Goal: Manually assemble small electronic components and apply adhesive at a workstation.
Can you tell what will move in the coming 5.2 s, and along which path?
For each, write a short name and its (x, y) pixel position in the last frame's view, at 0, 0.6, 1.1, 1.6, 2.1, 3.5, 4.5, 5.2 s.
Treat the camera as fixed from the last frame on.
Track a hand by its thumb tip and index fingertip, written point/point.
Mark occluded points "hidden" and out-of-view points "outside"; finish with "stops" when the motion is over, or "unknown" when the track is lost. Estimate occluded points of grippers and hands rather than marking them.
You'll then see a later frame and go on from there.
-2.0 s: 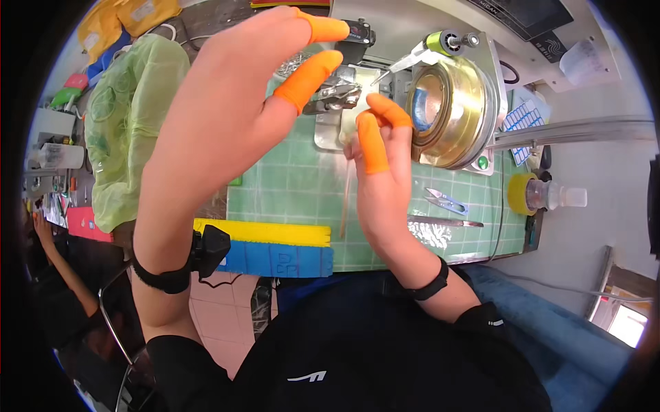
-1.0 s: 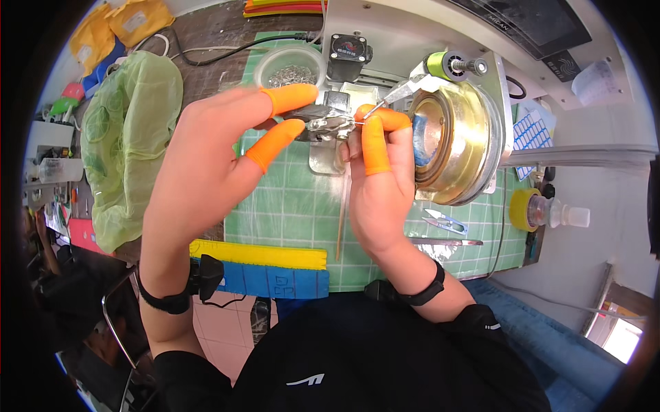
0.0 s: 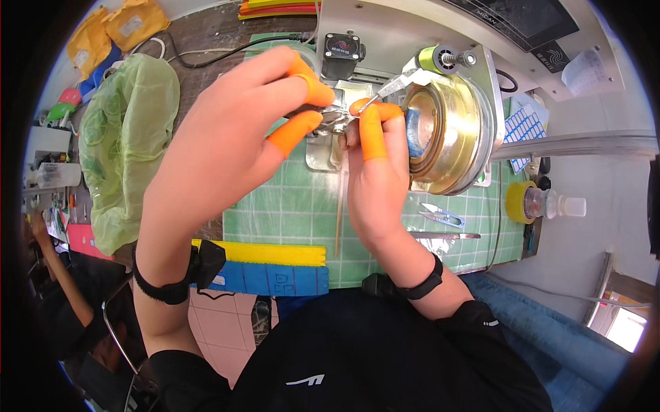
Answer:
left hand: (301, 117)/(323, 94) (308, 116)/(321, 101) (259, 131)/(268, 108) (259, 141)/(269, 120) (304, 135)/(324, 104) (389, 30)/(418, 37) (146, 44)/(167, 35) (295, 86)/(291, 65)
right hand: (371, 112)/(358, 112) (370, 109)/(355, 98) (338, 160)/(365, 107) (334, 151)/(357, 110) (351, 137)/(353, 105) (361, 104)/(356, 98) (362, 98)/(358, 100) (351, 126)/(358, 116)

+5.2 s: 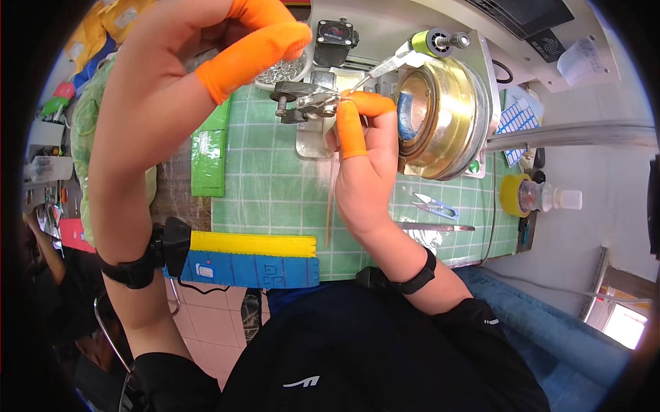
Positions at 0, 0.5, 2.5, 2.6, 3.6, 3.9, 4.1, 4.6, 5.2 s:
long wooden swab stick: (330, 199) (330, 199) (388, 166) (384, 165) (346, 189) stops
left hand: (281, 62)/(278, 43) (360, 44)/(367, 41) (320, 209)/(323, 204) (319, 209)/(322, 204) (296, 219)/(297, 207) (237, 54)/(254, 44) (288, 62)/(292, 58) (279, 75)/(287, 68) (190, 80)/(201, 59)
right hand: (340, 110)/(347, 101) (353, 111)/(349, 109) (395, 236)/(394, 211) (391, 230)/(389, 205) (492, 195)/(492, 169) (510, 187)/(490, 174) (504, 176)/(491, 165) (494, 185)/(489, 172) (527, 371)/(523, 374)

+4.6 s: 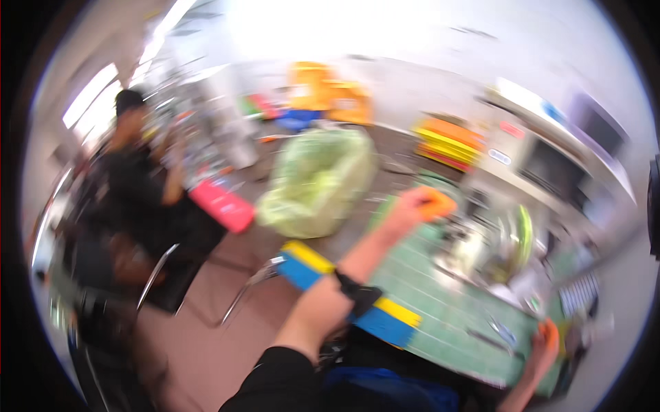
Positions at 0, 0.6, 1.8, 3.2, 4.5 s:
left hand: (445, 209)/(448, 207) (390, 184)/(399, 176) (377, 181)/(387, 172) (380, 183)/(391, 175) (404, 201)/(410, 187)
right hand: (549, 331)/(548, 321) outside/(547, 410) unknown

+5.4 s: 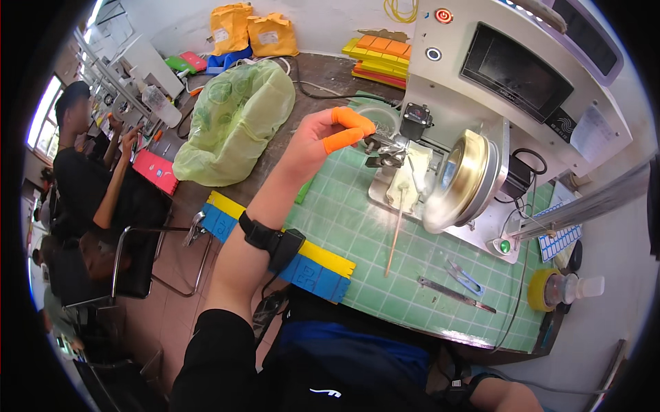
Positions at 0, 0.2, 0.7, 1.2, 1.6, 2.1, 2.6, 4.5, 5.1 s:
blue thread snips: (464, 278) (464, 278) (464, 278) (464, 278) (464, 278) (397, 292) (414, 196) (451, 300) (483, 280)
left hand: (357, 135)/(364, 130) (354, 134)/(361, 128) (357, 136)/(363, 131) (374, 142)/(385, 132) (397, 153)/(401, 146) (395, 146)/(398, 143) (405, 132)/(406, 125) (324, 117)/(332, 110) (267, 170)/(268, 159)

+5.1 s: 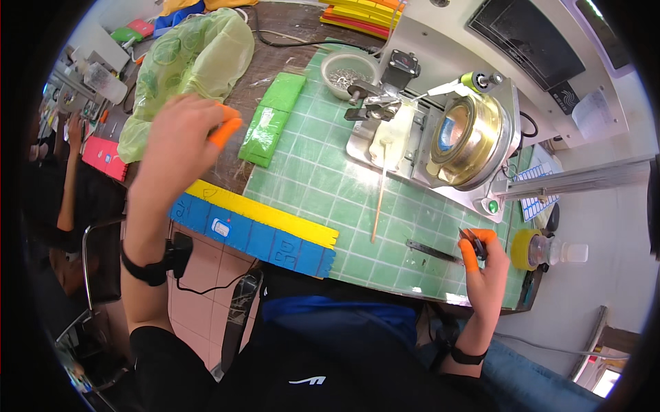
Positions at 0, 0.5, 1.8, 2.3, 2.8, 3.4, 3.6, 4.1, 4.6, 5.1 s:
blue thread snips: (474, 244) (462, 246) hidden hidden (463, 236) stops
left hand: (228, 132)/(228, 120) (190, 116)/(193, 86) (192, 161)/(217, 104) (242, 160)/(242, 122) (265, 115)/(257, 105) (140, 77)/(149, 49) (115, 106)/(129, 88) (335, 313)/(373, 218) (328, 325)/(368, 281) (340, 298)/(374, 273)
right hand: (463, 246)/(466, 238) (456, 249)/(462, 233) (396, 254)/(399, 237) (403, 259)/(405, 244) (410, 263)/(414, 246) (401, 255)/(404, 237) (375, 241)/(372, 220) (343, 256)/(350, 206) (338, 273)/(334, 226) (327, 263)/(326, 188)

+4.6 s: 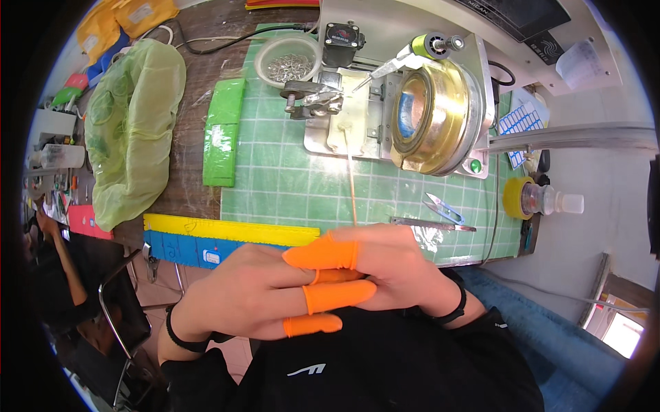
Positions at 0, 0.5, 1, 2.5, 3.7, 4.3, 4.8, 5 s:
left hand: (325, 331)/(349, 291) (329, 307)/(351, 284) (231, 188)/(234, 120) (179, 195)/(171, 137) (193, 177)/(200, 156) (117, 234)/(106, 216) (281, 139)/(307, 68) (299, 117)/(320, 73)
right hand: (319, 288)/(301, 252) (307, 282)/(283, 217) (335, 188)/(305, 194) (407, 172)/(375, 160) (412, 193)/(375, 203) (389, 188)/(357, 198) (364, 112)/(351, 99) (356, 104)/(352, 97)

